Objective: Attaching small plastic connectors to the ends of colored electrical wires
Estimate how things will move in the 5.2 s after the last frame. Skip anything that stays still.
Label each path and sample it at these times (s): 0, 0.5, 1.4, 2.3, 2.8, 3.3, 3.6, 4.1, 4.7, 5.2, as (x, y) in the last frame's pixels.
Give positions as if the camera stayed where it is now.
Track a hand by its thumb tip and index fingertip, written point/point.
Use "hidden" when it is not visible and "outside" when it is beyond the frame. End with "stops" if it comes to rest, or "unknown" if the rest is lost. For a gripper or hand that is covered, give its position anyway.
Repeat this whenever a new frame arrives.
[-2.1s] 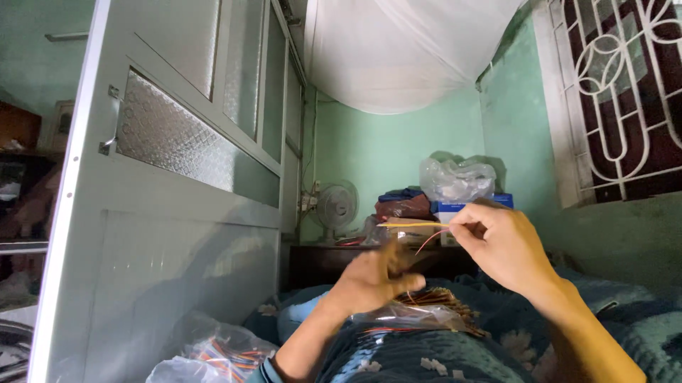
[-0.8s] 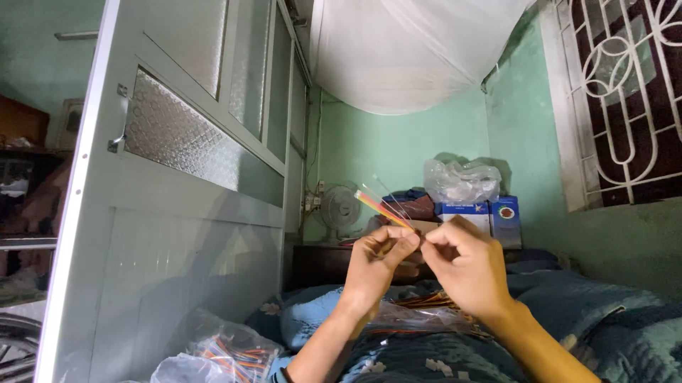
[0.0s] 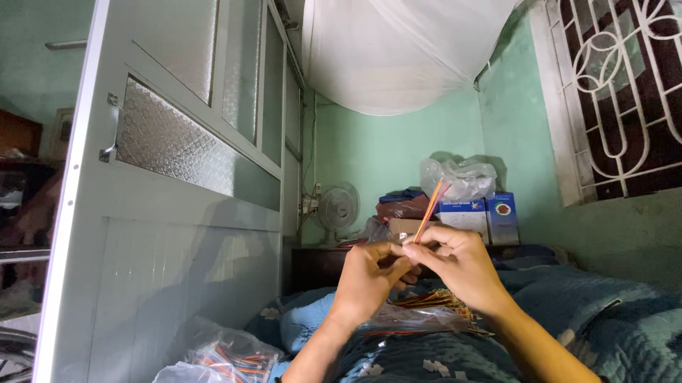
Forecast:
red, orange and yellow wire bundle: (428, 213) (430, 226) (446, 289) (461, 269) (459, 267) (468, 259) (458, 248) (430, 235) (426, 236) (425, 237)
left hand: (411, 263)/(415, 262) (420, 272)/(420, 276) (429, 240)/(424, 233) (420, 382)/(436, 379) (426, 370)/(453, 372) (419, 288)/(421, 284) (410, 234)/(411, 226) (408, 229)/(415, 221) stops
right hand: (409, 253)/(403, 248) (426, 243)/(421, 242) (425, 260)/(438, 269) (433, 250)/(432, 257) (434, 250)/(432, 257) (439, 245)/(439, 252) (439, 243)/(440, 249) (431, 242)/(432, 247) (426, 245)/(433, 253) (423, 244)/(432, 252)

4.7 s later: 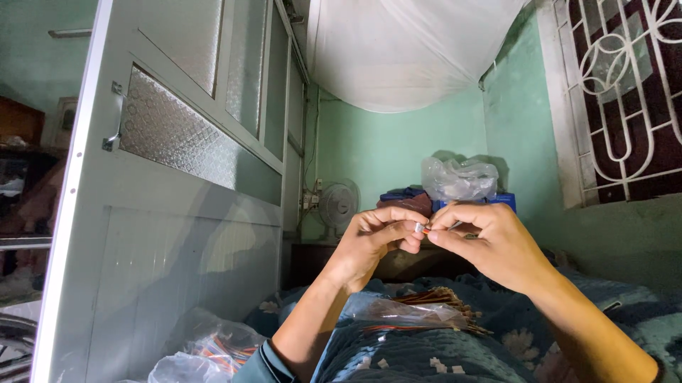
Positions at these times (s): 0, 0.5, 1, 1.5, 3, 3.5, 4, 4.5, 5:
red, orange and yellow wire bundle: (433, 230) (431, 230) (431, 230) (432, 225) (438, 227) (430, 226) (296, 321) hidden hidden
left hand: (414, 225)/(423, 218) (413, 224)/(422, 217) (416, 227)/(422, 219) (415, 226)/(428, 217) (419, 217)/(421, 225) (416, 214)/(415, 227) (308, 275)/(302, 286) (294, 361)/(290, 373) (427, 320)/(420, 311)
right hand: (432, 238)/(439, 246) (429, 237)/(438, 246) (436, 240)/(440, 248) (437, 236)/(441, 247) (427, 228)/(419, 231) (425, 225)/(422, 236) (449, 306)/(439, 307) (449, 303)/(456, 303) (453, 271)/(458, 282)

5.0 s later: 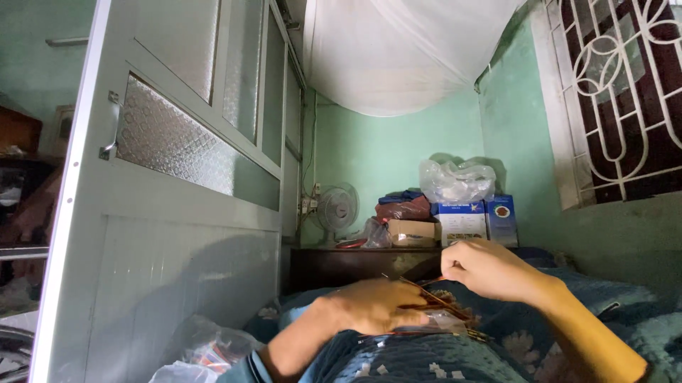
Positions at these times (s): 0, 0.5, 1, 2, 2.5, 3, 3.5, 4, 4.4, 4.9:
red, orange and yellow wire bundle: (428, 283) (429, 269) (429, 195) (440, 261) (443, 282) (459, 276) (460, 258) (427, 246) (428, 244) (431, 240)
left hand: (425, 320)/(418, 312) (441, 317)/(434, 301) (425, 320)/(403, 317) (428, 276)/(426, 264) (428, 237)/(423, 230) (430, 234)/(430, 235) (396, 296)/(407, 281) (384, 348)/(389, 345) (374, 332)/(384, 329) (415, 334)/(426, 332)
right hand: (450, 272)/(456, 282) (447, 262)/(450, 269) (452, 229)/(445, 232) (433, 228)/(435, 236) (428, 250)/(433, 261) (437, 248)/(442, 249) (436, 239)/(439, 246) (428, 249)/(431, 256) (428, 247)/(433, 255) (435, 241)/(434, 252)

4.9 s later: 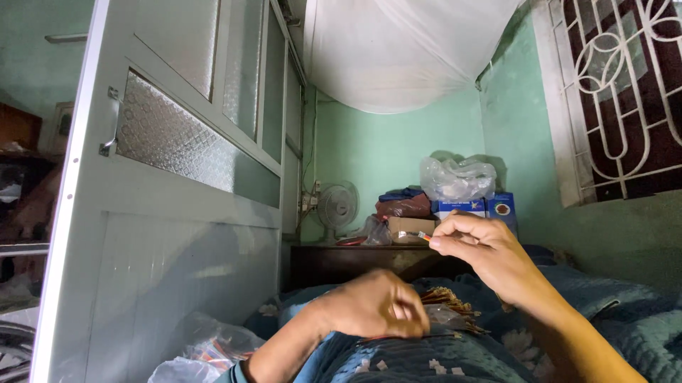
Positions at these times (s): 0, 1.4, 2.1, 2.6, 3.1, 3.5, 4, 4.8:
red, orange and yellow wire bundle: (430, 240) (429, 237) (403, 243) (401, 245) (401, 245) (400, 244) (397, 242) (393, 236)
small white plastic connector: hidden (401, 237) (389, 238) (390, 241) (389, 244) (389, 241) (387, 241) (388, 234)
left hand: (414, 335)/(425, 332) (403, 243)/(404, 237) (382, 233)/(390, 231) (384, 236)/(394, 233) (388, 245)/(391, 236) (385, 246)/(391, 238) (386, 243)/(392, 236) (386, 230)/(391, 233)
right hand: (434, 242)/(433, 252) (431, 243)/(432, 248) (406, 249)/(412, 256) (404, 247)/(411, 258) (411, 250)/(413, 259) (410, 249)/(409, 258) (407, 245)/(403, 255) (396, 242)/(388, 247)

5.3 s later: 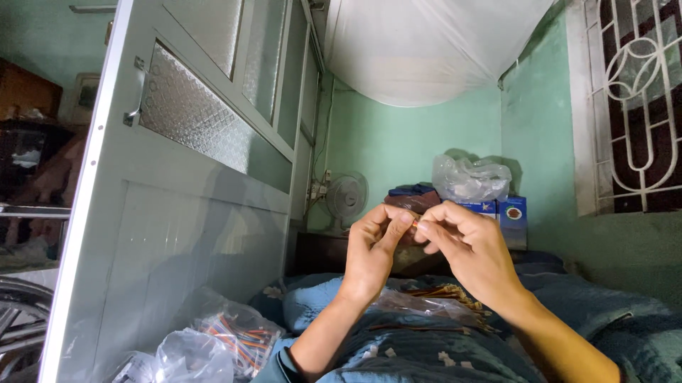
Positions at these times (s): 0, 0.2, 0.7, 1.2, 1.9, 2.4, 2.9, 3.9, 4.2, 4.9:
red, orange and yellow wire bundle: (418, 226) (419, 228) (276, 347) hidden hidden hidden hidden hidden hidden hidden
red, orange and yellow wire bundle: hidden hidden hidden (418, 268) (427, 199) (471, 182) (472, 208) (477, 266) (485, 266) (470, 222)
left hand: (409, 213)/(416, 223) (411, 215)/(416, 222) (286, 311)/(286, 335) (379, 289)/(363, 295) (449, 229)/(464, 224) (441, 226)/(450, 227) (455, 256)/(456, 264) (457, 230)/(456, 225) (470, 228)/(463, 223) (476, 303)/(488, 289)
right hand: (421, 224)/(419, 232) (420, 231)/(419, 241) (462, 305)/(462, 316) (451, 263)/(453, 271) (470, 232)/(463, 218) (458, 228)/(460, 213) (469, 220)/(462, 214) (457, 242)/(469, 251) (462, 239)/(478, 249) (475, 229)/(470, 234)

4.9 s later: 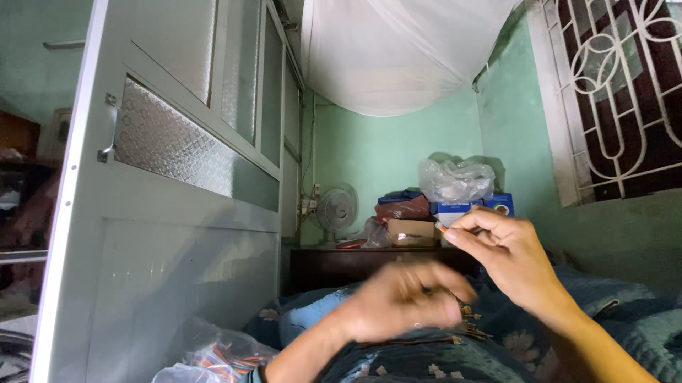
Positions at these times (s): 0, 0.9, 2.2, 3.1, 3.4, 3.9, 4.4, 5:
red, orange and yellow wire bundle: (445, 230) (437, 237) (435, 237) (421, 234) (419, 235) (420, 236) (423, 234) (423, 230)
small white plastic connector: hidden hidden (409, 252) (411, 233) (410, 233) (411, 235) (413, 233) (415, 229)
left hand: (454, 312)/(467, 296) (441, 373)/(466, 378) (405, 256)/(408, 246) (406, 230)/(413, 223) (403, 230)/(412, 224) (406, 230)/(414, 224) (413, 235)/(417, 225) (408, 230)/(417, 223)
right hand: (451, 237)/(447, 242) (441, 244)/(445, 250) (439, 244)/(442, 250) (430, 241)/(430, 248) (426, 241)/(428, 248) (428, 240)/(430, 248) (430, 241)/(431, 249) (432, 236)/(431, 246)

